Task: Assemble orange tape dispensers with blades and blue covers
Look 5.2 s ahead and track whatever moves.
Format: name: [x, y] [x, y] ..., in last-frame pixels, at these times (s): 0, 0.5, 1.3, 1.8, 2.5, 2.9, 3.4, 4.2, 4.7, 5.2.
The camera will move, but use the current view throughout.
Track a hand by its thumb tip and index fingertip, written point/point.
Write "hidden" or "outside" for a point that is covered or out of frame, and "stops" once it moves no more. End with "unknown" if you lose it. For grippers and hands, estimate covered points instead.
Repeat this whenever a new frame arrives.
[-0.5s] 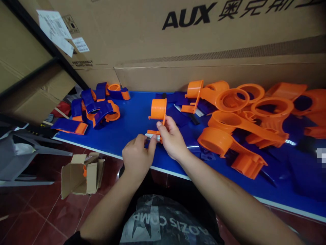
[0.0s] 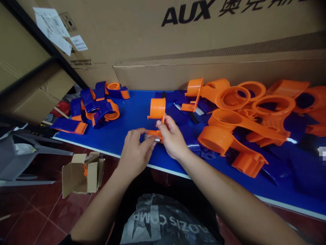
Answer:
orange tape dispenser body: [159, 114] [161, 114] [181, 109] [168, 111] [161, 115] [159, 115] [172, 108] [172, 109] [164, 112] [163, 112]
small silver blade: [154, 140] [159, 140] [167, 132] [161, 137] hidden hidden hidden hidden hidden hidden
black plastic blade guard: hidden hidden hidden [147, 133] [161, 139] [163, 139] [164, 132] [166, 134] [164, 137] [164, 138]
small blue end cap: hidden hidden hidden hidden hidden hidden hidden [138, 128] [148, 136] [149, 134]
left hand: [153, 143]/[156, 136] [161, 145]/[160, 135] [166, 86]/[163, 85] [139, 129]/[140, 131] [160, 140]/[156, 137] [162, 141]/[159, 139] [145, 101]/[138, 92] [146, 128]/[144, 120] [154, 143]/[152, 131] [152, 140]/[149, 131]
right hand: [157, 120]/[156, 120] [160, 117]/[158, 120] [181, 114]/[177, 116] [173, 115]/[169, 116] [167, 117]/[163, 119] [166, 119]/[162, 119] [163, 123]/[168, 115] [165, 126]/[168, 114] [162, 129]/[161, 116] [161, 130]/[160, 115]

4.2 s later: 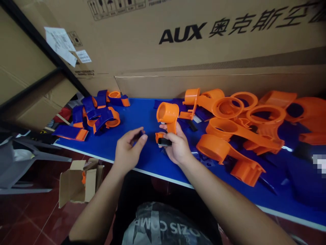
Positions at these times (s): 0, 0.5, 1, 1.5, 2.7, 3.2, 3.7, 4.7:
orange tape dispenser body: [170, 118] [163, 121] [162, 121] [158, 123] [155, 126] [156, 126] [155, 126] [158, 125]
black plastic blade guard: [165, 142] [163, 145] [163, 146] [162, 147] [164, 147] [164, 147] [164, 149] [163, 145]
small blue end cap: [138, 136] [147, 144] [148, 142] [151, 144] [152, 144] [149, 145] [156, 146] hidden
left hand: [145, 136]/[144, 128] [153, 151]/[151, 140] [151, 148]/[148, 139] [150, 152]/[157, 152] [155, 158]/[158, 148] [147, 153]/[148, 150] [155, 159]/[156, 151] [152, 157]/[160, 151]
right hand: [163, 134]/[166, 122] [160, 137]/[160, 124] [160, 139]/[159, 124] [159, 141]/[157, 129] [159, 141]/[155, 131] [160, 142]/[156, 130] [160, 142]/[155, 131] [158, 139]/[157, 129]

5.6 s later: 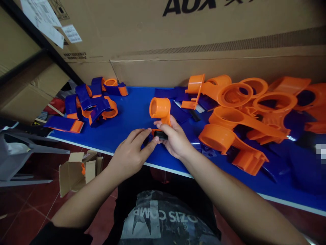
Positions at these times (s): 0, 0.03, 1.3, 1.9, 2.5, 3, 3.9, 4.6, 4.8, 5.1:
left hand: [150, 147]/[157, 138] [150, 147]/[157, 137] [153, 143]/[159, 128] [155, 146]/[159, 131] [154, 147]/[157, 133] [154, 147]/[152, 134] [147, 144]/[147, 130] [153, 142]/[149, 130] [155, 142]/[149, 131] [156, 145]/[150, 133]
right hand: [156, 124]/[159, 119] [156, 124]/[160, 119] [158, 129]/[157, 118] [156, 129]/[156, 119] stops

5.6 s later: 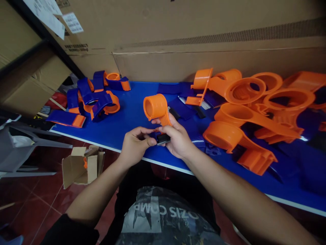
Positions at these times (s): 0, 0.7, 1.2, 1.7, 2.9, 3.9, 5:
black plastic blade guard: [163, 138] [163, 138] [164, 135] [162, 132] [165, 131] [160, 133] [163, 132]
small blue end cap: [154, 135] [153, 133] [154, 135] [151, 132] [152, 127] [149, 132] [153, 135]
left hand: [159, 139]/[153, 132] [155, 135]/[148, 129] [162, 142]/[154, 130] [160, 137]/[151, 121] [158, 136]/[162, 125] [161, 137]/[154, 119] [162, 137]/[161, 123]
right hand: [158, 128]/[158, 117] [160, 133]/[156, 114] [163, 130]/[158, 113] [163, 126]/[158, 114] [171, 110]/[162, 106] [162, 129]/[160, 105] [166, 112]/[161, 106]

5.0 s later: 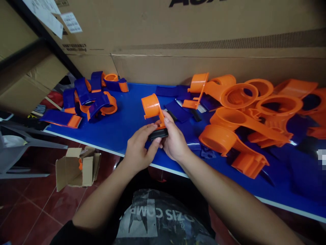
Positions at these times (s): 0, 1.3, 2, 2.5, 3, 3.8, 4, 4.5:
black plastic blade guard: [159, 134] [157, 135] [156, 140] [159, 142] [157, 139] [161, 138] [160, 136] [154, 140]
left hand: [158, 139]/[157, 125] [158, 140]/[155, 126] [123, 117]/[130, 104] [138, 112]/[136, 100] [133, 133]/[117, 112] [159, 142]/[159, 133] [159, 141]/[159, 131] [159, 154]/[137, 125]
right hand: [163, 115]/[158, 108] [161, 117]/[157, 111] [158, 124]/[153, 116] [160, 127]/[156, 120] [157, 127]/[157, 118] [158, 125]/[157, 117] [158, 124]/[157, 116] [154, 126]/[153, 121]

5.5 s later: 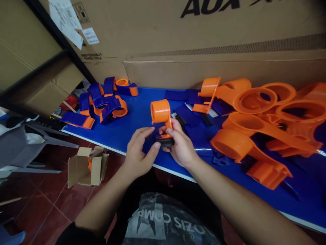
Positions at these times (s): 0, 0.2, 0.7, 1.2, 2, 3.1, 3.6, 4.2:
orange tape dispenser body: [163, 116] [163, 117] [162, 117] [162, 118] [156, 123] [158, 121] stops
black plastic blade guard: [165, 142] [165, 143] [168, 143] [167, 142] [159, 148] [157, 145] stops
left hand: [157, 144]/[156, 128] [160, 149]/[159, 132] [163, 146]/[167, 136] [166, 147]/[166, 135] [159, 154]/[161, 141] [155, 151]/[154, 142] [158, 149]/[158, 142] [157, 149]/[154, 144]
right hand: [166, 128]/[164, 119] [165, 128]/[163, 120] [165, 128]/[163, 119] [165, 126]/[164, 120] [160, 134]/[157, 128] [160, 132]/[160, 124] [160, 129]/[160, 124] [162, 127]/[160, 125]

